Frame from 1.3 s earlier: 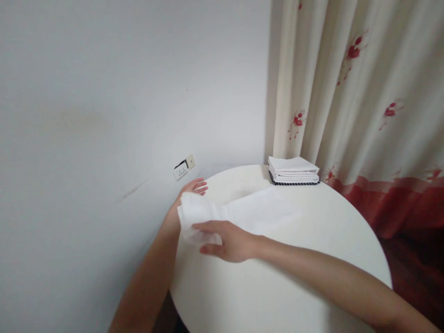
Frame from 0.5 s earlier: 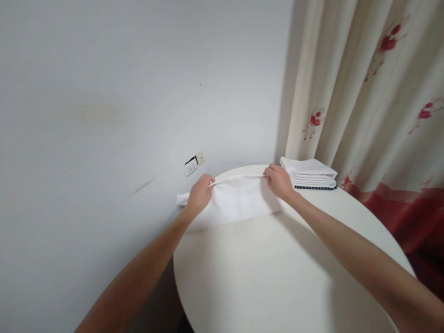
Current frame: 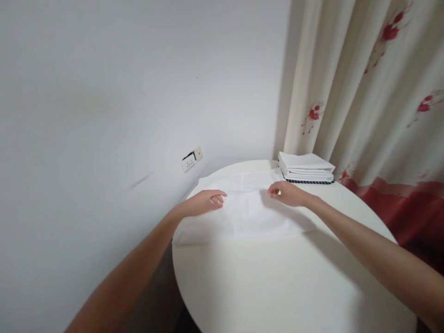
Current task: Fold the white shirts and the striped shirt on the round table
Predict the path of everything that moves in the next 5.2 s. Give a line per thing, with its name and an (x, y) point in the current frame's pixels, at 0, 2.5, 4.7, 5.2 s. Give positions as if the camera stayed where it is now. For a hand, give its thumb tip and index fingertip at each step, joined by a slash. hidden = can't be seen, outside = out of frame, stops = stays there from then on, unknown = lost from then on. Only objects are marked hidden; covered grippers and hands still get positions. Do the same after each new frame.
white shirt: (241, 208) (231, 164) (207, 183) (207, 183)
white shirt: (305, 162) (305, 162) (291, 217) (264, 238)
left hand: (220, 208)/(225, 199) (235, 176)/(222, 156) (262, 164)/(265, 157) (258, 170)/(260, 163)
right hand: (272, 198)/(269, 198) (239, 148)/(238, 144) (291, 141)/(289, 142) (255, 191)/(254, 197)

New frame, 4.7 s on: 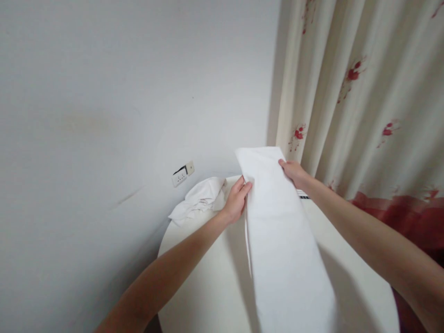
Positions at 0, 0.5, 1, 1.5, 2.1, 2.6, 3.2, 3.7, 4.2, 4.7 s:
white shirt: (281, 236) (255, 259) (244, 249) (247, 261) (256, 255) (249, 240) (233, 200) (241, 205) (221, 185) hidden
left hand: (252, 184)/(255, 176) (249, 188)/(251, 181) (204, 187)/(203, 180) (238, 214)/(241, 213) (268, 206)/(267, 185) (256, 156)/(254, 141) (240, 144)/(233, 127) (221, 197)/(211, 173) (216, 163)/(204, 146) unknown
right hand: (280, 160)/(278, 162) (246, 209)/(245, 215) (290, 206)/(289, 207) (255, 228)/(256, 219) (267, 206)/(266, 207) (264, 208)/(251, 200) (240, 220)/(237, 218) (263, 180)/(261, 177) (254, 179)/(254, 170) (271, 189)/(269, 187)

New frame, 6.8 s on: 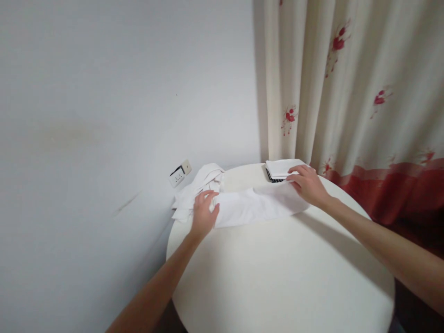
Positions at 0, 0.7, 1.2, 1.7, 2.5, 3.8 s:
white shirt: (253, 204) (296, 226) (293, 256) (297, 257) (292, 168) (196, 186)
left hand: (217, 205)/(218, 196) (247, 237)/(249, 236) (270, 242)/(270, 232) (275, 265)/(280, 257) (278, 151)/(276, 137) (204, 174)/(194, 167)
right hand: (293, 182)/(287, 184) (343, 243)/(333, 244) (312, 250)/(306, 245) (318, 276)/(321, 291) (251, 208)/(254, 186) (272, 184)/(269, 183)

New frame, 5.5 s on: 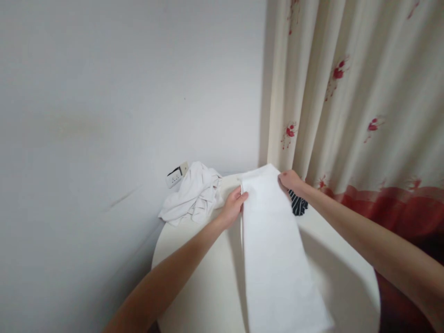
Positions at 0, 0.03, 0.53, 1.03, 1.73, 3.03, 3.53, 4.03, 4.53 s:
white shirt: (276, 250) (272, 254) (266, 269) (261, 258) (253, 252) (236, 211) (245, 189) (237, 228) (197, 172)
left hand: (250, 194)/(253, 188) (250, 196)/(252, 191) (253, 203)/(258, 198) (219, 188)/(220, 183) (243, 212)/(245, 215) (273, 127)/(278, 104) (172, 155)/(151, 135) (241, 207)/(213, 183) (207, 161)/(193, 144)
right hand: (275, 177)/(275, 180) (275, 177)/(275, 180) (243, 215)/(245, 219) (276, 202)/(274, 201) (254, 221)/(259, 214) (232, 209)/(249, 175) (262, 178)/(259, 175) (230, 185)/(225, 178) (261, 188)/(257, 188)

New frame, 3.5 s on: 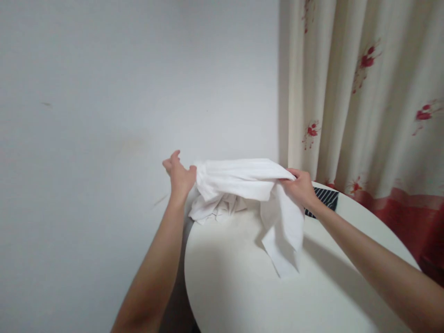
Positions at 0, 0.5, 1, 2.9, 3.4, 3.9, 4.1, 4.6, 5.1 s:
white shirt: (264, 190) (254, 228) (219, 174) (198, 197) stops
black and white striped shirt: (325, 199) (325, 199) (325, 199) (222, 186) (220, 199) stops
left hand: (198, 161)/(183, 145) (260, 207)/(234, 184) (227, 164)/(215, 150) (209, 144)/(203, 143) (274, 223)/(275, 214) (271, 226)/(276, 220) stops
right hand: (281, 179)/(277, 176) (249, 186)/(244, 180) (281, 189)/(277, 190) (305, 205)/(301, 207) (288, 220)/(284, 214) stops

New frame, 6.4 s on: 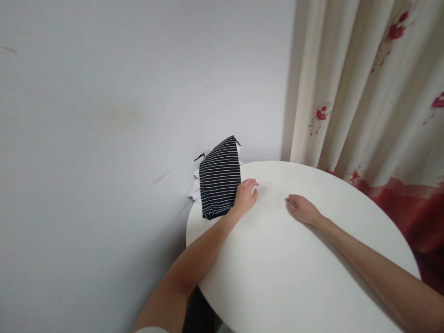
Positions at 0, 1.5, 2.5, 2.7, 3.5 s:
white shirt: (196, 178) (196, 178) (196, 178) (196, 178) (240, 165)
black and white striped shirt: (220, 179) (225, 180) (233, 167) (236, 166) (260, 195)
left hand: (255, 190)/(260, 186) (212, 176)/(200, 173) (236, 178)/(242, 170) (245, 182)/(253, 176) (234, 182)/(228, 176)
right hand: (289, 204)/(285, 201) (284, 206)/(280, 201) (284, 206)/(279, 201) (285, 206)/(280, 201) (270, 212)/(267, 204)

